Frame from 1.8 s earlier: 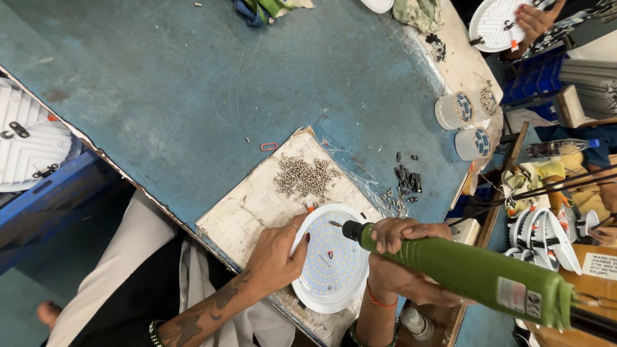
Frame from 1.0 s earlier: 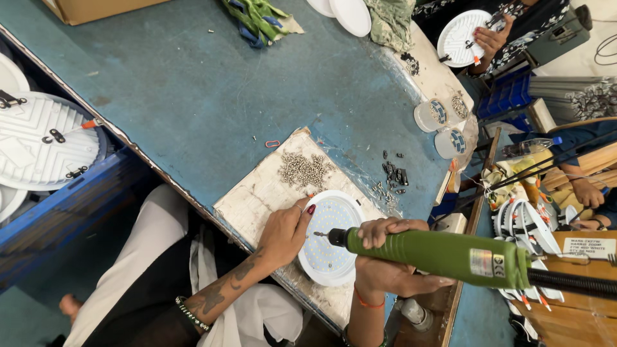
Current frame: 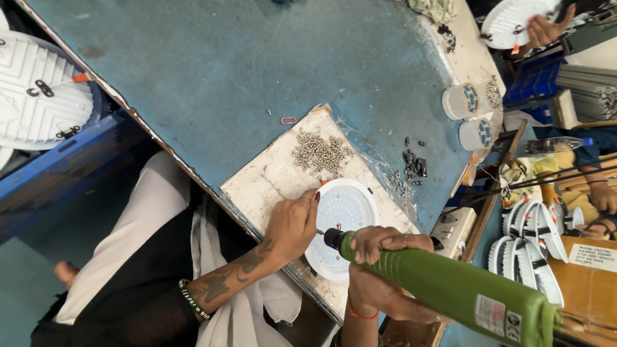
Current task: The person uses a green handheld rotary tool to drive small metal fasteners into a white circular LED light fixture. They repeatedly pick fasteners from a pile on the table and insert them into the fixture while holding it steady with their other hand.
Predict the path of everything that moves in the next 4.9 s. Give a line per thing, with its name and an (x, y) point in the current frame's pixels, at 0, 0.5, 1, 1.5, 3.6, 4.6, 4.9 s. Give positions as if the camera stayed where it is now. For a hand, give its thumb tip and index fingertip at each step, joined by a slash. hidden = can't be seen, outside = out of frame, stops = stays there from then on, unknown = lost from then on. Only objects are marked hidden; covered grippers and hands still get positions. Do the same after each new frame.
green electric screwdriver: (445, 284) (435, 275) outside (581, 336) hidden outside outside
white round LED fixture: (340, 229) (338, 231) (389, 158) (461, 67) stops
left hand: (314, 200)/(318, 195) (314, 201)/(314, 193) (354, 128)/(351, 109) (366, 110)/(374, 94) (313, 181)/(319, 180) (332, 205)/(334, 193) (332, 205)/(334, 193)
right hand: (444, 323)/(388, 253) (437, 313)/(384, 240) (513, 310)/(483, 297) (521, 331)/(524, 299) (315, 243)/(321, 231) (333, 259)/(346, 220) (333, 257)/(348, 219)

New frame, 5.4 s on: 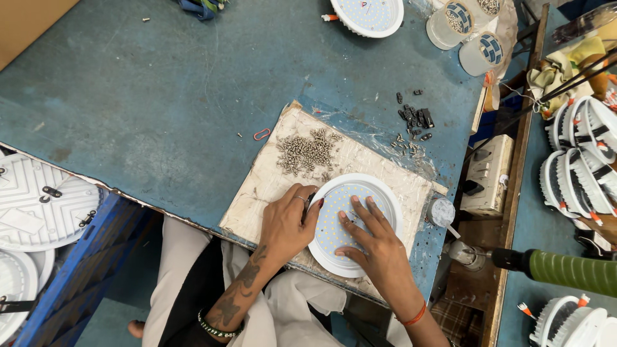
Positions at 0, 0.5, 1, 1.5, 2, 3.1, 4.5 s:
green electric screwdriver: (574, 272) (574, 272) (574, 272) (574, 272) (574, 272) (574, 272) outside
left hand: (318, 203)/(316, 192) (317, 203)/(316, 192) (316, 203)/(315, 191) (316, 204)/(314, 191) (332, 209)/(310, 191) (328, 207)/(307, 183) (304, 163)/(297, 161)
right hand: (338, 255)/(339, 215) (339, 255)/(340, 217) (338, 256)/(339, 218) (340, 255)/(340, 218) (339, 257)/(344, 224) (371, 231)/(391, 204) outside/(584, 252)

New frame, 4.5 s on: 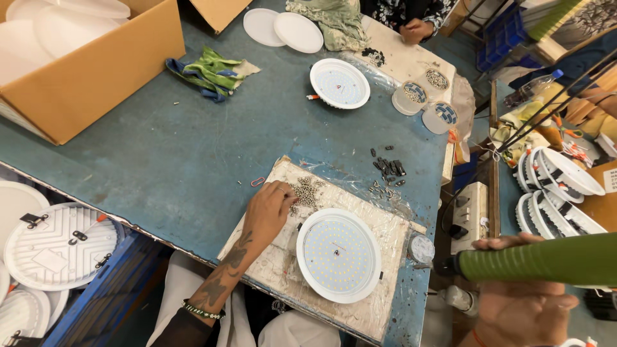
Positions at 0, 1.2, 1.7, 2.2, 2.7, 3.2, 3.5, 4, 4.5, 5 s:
green electric screwdriver: (545, 262) (554, 294) (539, 286) (546, 286) (543, 282) (461, 235) (441, 240) (391, 238) (351, 231) (351, 238)
left hand: (296, 198)/(291, 197) (343, 253)/(343, 264) (349, 255)/(347, 270) (346, 256)/(349, 268) (340, 250)/(352, 266) (324, 241)/(305, 221) (326, 241)/(305, 223) (325, 235)/(303, 220) stops
right hand: (575, 306)/(521, 248) outside/(481, 288) outside/(474, 281) outside/(475, 281) outside/(479, 279) (478, 275)/(418, 228) (472, 289)/(407, 242) (444, 301)/(381, 250) (416, 291)/(366, 239) (424, 293)/(367, 243)

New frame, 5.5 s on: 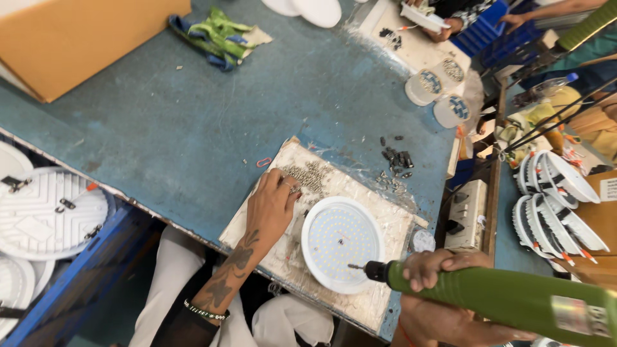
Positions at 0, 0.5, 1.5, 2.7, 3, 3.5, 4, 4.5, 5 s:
green electric screwdriver: (501, 299) (492, 306) (538, 318) (492, 313) (481, 310) (482, 313) (472, 311) (466, 306) (520, 315)
white round LED fixture: (342, 244) (342, 244) (342, 244) (344, 234) stops
left hand: (295, 195)/(293, 187) (300, 191)/(299, 184) (339, 251)/(342, 264) (337, 285)/(343, 253) (339, 286)/(343, 251) (342, 285)/(343, 250) (341, 284)/(343, 251) (341, 284)/(341, 251) (317, 239)/(326, 224)
right hand: outside/(447, 278) outside/(448, 279) outside/(482, 284) outside/(439, 283) outside/(430, 283) outside/(434, 282) outside/(426, 283) outside/(422, 276) outside/(476, 291)

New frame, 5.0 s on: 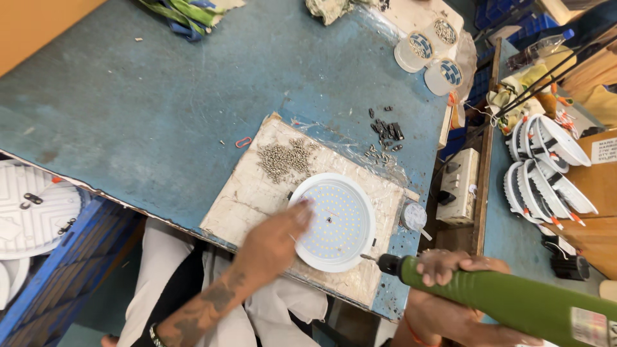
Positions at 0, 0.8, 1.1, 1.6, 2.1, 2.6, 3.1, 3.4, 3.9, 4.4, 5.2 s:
green electric screwdriver: (511, 300) (499, 304) (492, 294) (507, 294) (535, 303) (526, 302) (524, 301) (524, 299) (476, 226) (458, 211) (444, 185)
left hand: (300, 231)/(308, 215) (283, 174)/(279, 167) (281, 175)/(275, 168) (316, 247)/(323, 237) (338, 253)/(344, 232) (338, 253)/(346, 228) (338, 252)/(348, 225) (344, 260)/(352, 223) (338, 280)/(337, 226) (343, 272)/(335, 223) (345, 266)/(336, 222)
right hand: outside/(466, 277) (505, 334)/(452, 273) (514, 340)/(450, 267) (543, 345)/(464, 267) outside/(471, 275) outside/(462, 274) outside/(459, 275) outside/(459, 272) (488, 261)/(439, 205) (472, 242)/(427, 193) (465, 213)/(410, 177)

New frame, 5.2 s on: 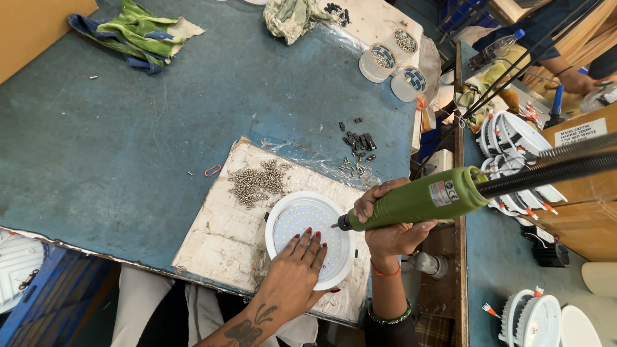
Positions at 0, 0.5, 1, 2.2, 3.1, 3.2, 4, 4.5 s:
green electric screwdriver: (416, 200) (413, 196) (448, 208) (472, 230) (476, 246) (477, 247) (401, 194) (376, 180)
left hand: (333, 289)/(320, 244) (331, 289)/(319, 245) (329, 294)/(319, 245) (282, 221)/(277, 207) (293, 227)/(298, 233) (294, 227)/(298, 233) (280, 229)/(270, 222) (281, 230)/(272, 217)
right hand: (438, 227)/(384, 194) (440, 219)/(383, 194) (471, 235)/(403, 207) (498, 267)/(420, 221) (508, 284)/(417, 233) (509, 284)/(417, 234) (425, 220)/(371, 187) (397, 202)/(348, 179)

